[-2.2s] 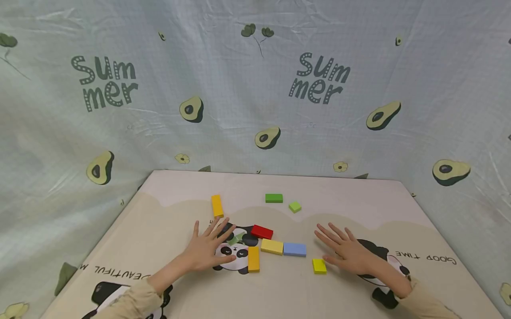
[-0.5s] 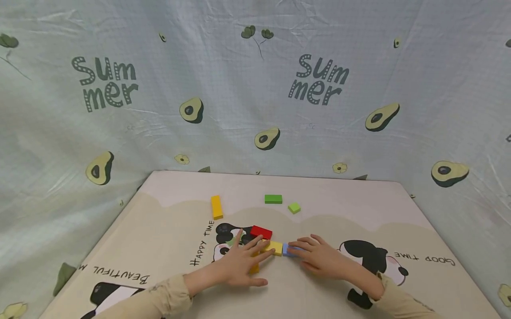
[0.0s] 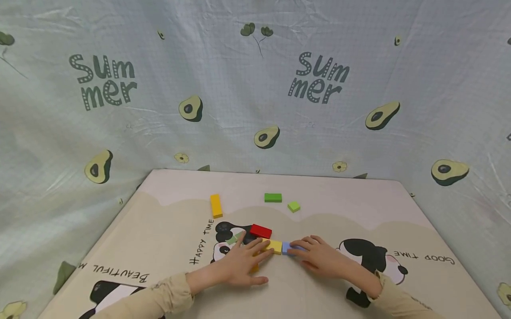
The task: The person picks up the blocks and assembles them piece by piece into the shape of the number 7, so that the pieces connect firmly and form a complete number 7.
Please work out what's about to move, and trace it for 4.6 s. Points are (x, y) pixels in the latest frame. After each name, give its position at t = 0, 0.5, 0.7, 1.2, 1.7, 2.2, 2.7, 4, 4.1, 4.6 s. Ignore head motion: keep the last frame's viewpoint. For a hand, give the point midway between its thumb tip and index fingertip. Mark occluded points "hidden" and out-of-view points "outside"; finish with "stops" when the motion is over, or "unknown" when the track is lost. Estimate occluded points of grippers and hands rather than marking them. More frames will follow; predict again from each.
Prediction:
light blue rectangular block: (292, 249) (292, 249) (293, 249) (293, 254) (293, 255) (295, 255) (299, 259) (298, 273) stops
right hand: (290, 257) (289, 257) (290, 257) (291, 256) (291, 257) (290, 256) (289, 261) (288, 276) stops

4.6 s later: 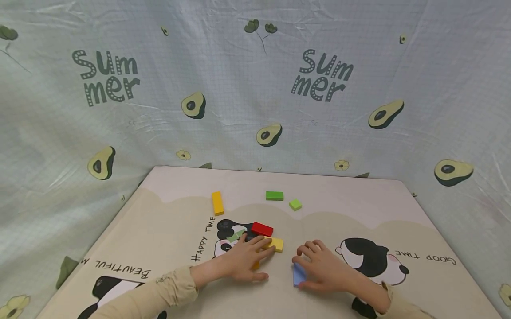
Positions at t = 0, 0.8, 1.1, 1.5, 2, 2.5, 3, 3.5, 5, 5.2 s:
pale yellow rectangular block: (274, 245) (274, 245) (274, 245) (274, 245) (278, 246) (276, 246) (277, 247) (282, 250) (296, 248) (295, 248)
left hand: (269, 262) (269, 262) (269, 262) (271, 261) (274, 252) (272, 247) (274, 247) (280, 249) (294, 250) (290, 248)

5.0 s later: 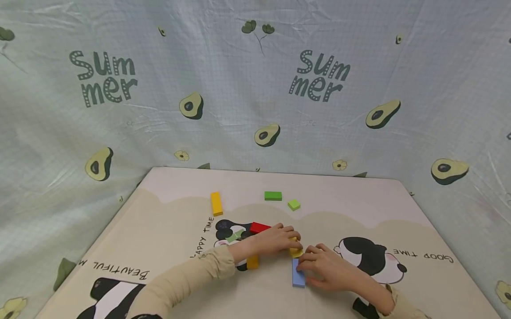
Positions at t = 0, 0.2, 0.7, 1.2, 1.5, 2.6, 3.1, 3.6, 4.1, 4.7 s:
left hand: (293, 250) (288, 248) (286, 256) (286, 257) (287, 257) (286, 257) (285, 256) (284, 255) (275, 248) (262, 240)
right hand: (297, 276) (297, 276) (297, 276) (297, 276) (297, 276) (295, 273) (294, 268) (294, 264) stops

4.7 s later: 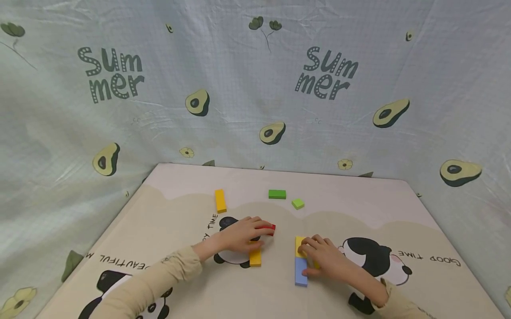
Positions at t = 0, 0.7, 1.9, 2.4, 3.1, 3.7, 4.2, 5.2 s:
red rectangular block: (266, 229) (266, 229) (267, 227) (265, 228) (265, 229) (270, 227) (272, 225) (283, 225)
left hand: (265, 238) (261, 231) (264, 232) (261, 232) (262, 231) (267, 226) (268, 225) (279, 224)

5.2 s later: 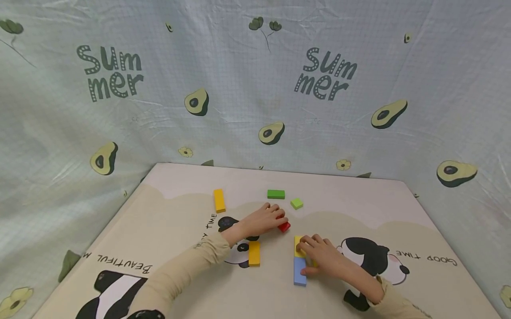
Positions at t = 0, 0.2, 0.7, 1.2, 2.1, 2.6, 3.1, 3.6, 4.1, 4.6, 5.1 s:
red rectangular block: (283, 225) (285, 227) (291, 227) (298, 229) stops
left hand: (279, 224) (282, 225) (288, 226) (295, 229) (293, 229) (293, 232) (295, 233) (294, 230) stops
right hand: (295, 262) (295, 261) (295, 262) (295, 262) (295, 261) (295, 261) (295, 261) (296, 258) (296, 249) stops

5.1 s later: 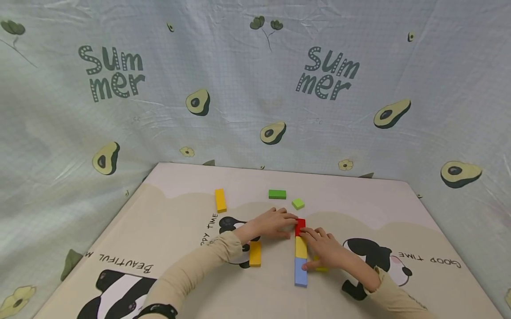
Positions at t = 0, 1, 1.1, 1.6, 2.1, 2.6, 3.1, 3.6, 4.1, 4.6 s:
long orange-yellow block: (220, 200) (220, 200) (220, 200) (220, 200) (220, 200) (220, 200) (221, 200) (221, 200) (222, 199) (234, 201)
left hand: (291, 230) (275, 222) (271, 220) (259, 209) (240, 200) (230, 201) (226, 202) (223, 203) (224, 201) (236, 205)

